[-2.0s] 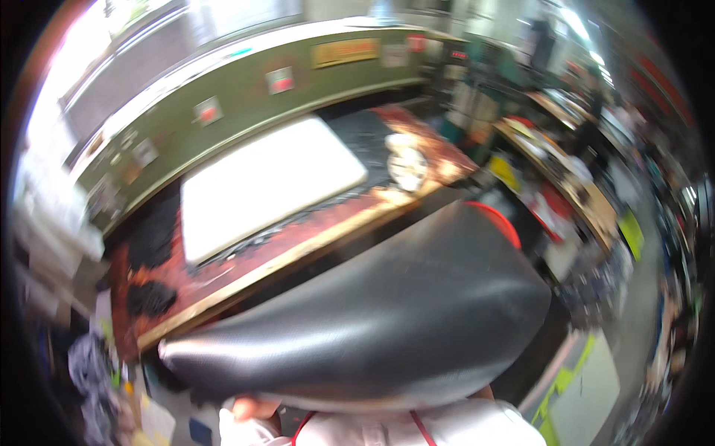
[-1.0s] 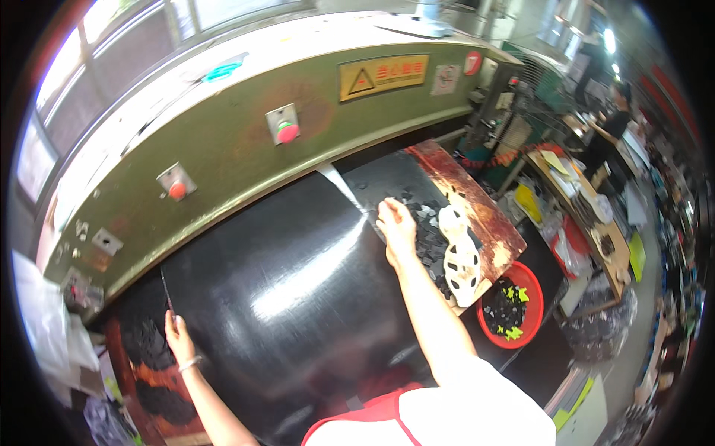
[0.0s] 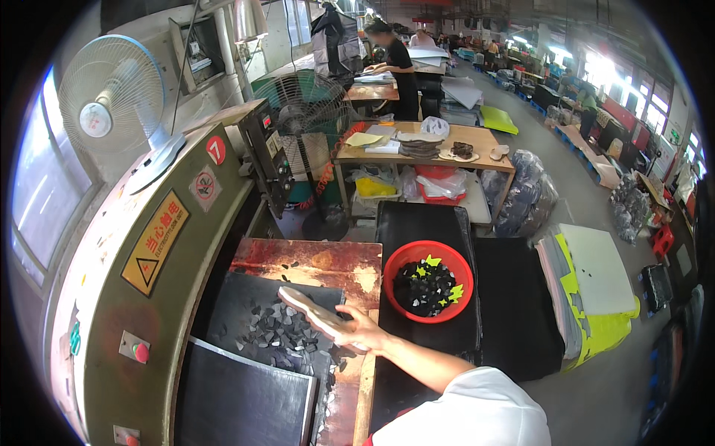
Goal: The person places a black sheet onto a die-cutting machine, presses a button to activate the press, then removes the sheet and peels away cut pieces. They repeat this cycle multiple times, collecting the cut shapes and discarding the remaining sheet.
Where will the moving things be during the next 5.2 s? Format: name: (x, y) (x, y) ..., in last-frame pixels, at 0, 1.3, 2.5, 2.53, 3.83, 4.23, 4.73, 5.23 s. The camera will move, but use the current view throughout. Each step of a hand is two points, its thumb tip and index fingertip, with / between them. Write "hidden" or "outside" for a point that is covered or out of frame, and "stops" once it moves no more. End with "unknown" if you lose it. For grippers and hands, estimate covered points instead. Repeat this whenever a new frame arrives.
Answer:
cream sole-shaped cutting die: (318, 316) outside hidden hidden outside outside outside outside
red-brown wooden sliding press table: (307, 357) (307, 357) outside outside outside outside outside outside
right hand: (338, 339)/(335, 313) outside (152, 343)/(158, 306) (153, 344)/(159, 307) outside outside outside (188, 412)/(176, 376)

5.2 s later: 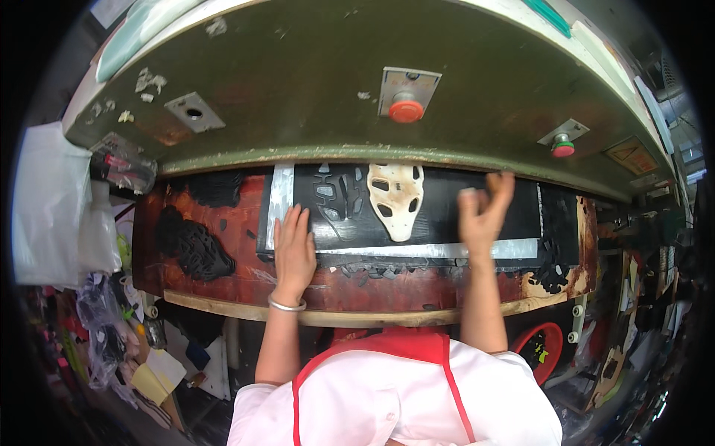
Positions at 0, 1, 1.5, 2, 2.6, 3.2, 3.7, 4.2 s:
cream sole-shaped cutting die: (395, 195) (395, 195) (393, 208) (441, 266) (439, 210) (434, 187) (431, 172) (433, 202)
red-brown wooden sliding press table: (374, 288) (392, 240) (384, 343) (384, 343) (384, 343) (395, 232) (397, 239) (386, 315)
left hand: (306, 237)/(302, 212) (328, 247)/(327, 247) (338, 266)/(333, 248) (342, 321)/(340, 297) (335, 272)/(335, 247) (331, 228)/(334, 220) (338, 248)/(334, 250) (355, 278)/(353, 268)
right hand: (465, 191)/(507, 171) (448, 262)/(450, 259) (378, 254)/(400, 203) (438, 322)/(476, 266) (424, 256)/(462, 210) (533, 142)/(577, 154) (456, 263)/(458, 259) (419, 246)/(448, 200)

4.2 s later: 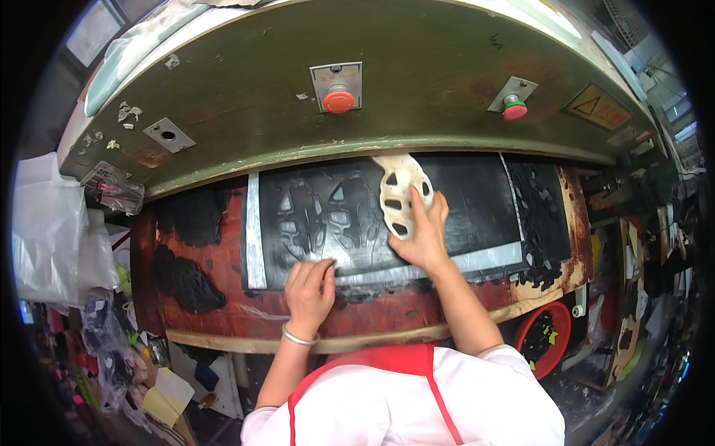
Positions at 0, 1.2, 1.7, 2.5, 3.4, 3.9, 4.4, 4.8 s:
black rubber sheet: (374, 212) (374, 212) (374, 212) (374, 212) (371, 246) (372, 243) (364, 213) (359, 196)
cream sole-shaped cutting die: (403, 192) (437, 194) (424, 170) (424, 170) (494, 254) (461, 211) (454, 188) (448, 178)
red-brown wooden sliding press table: (369, 310) (369, 310) (371, 236) (381, 254) (396, 346) (396, 346) (394, 263) (389, 204)
left hand: (331, 272)/(328, 262) (327, 257)/(324, 233) (321, 236)/(319, 223) (328, 268)/(324, 275) (359, 328)/(366, 304) (359, 314)/(365, 289) (349, 247)/(349, 224) (347, 234)/(347, 222)
right hand: (392, 235)/(413, 185) (425, 234)/(462, 192) (490, 106)/(541, 108) (443, 252)/(444, 248) (483, 320)/(519, 276) (455, 265)/(492, 225) (457, 188)/(501, 162) (481, 110)/(537, 111)

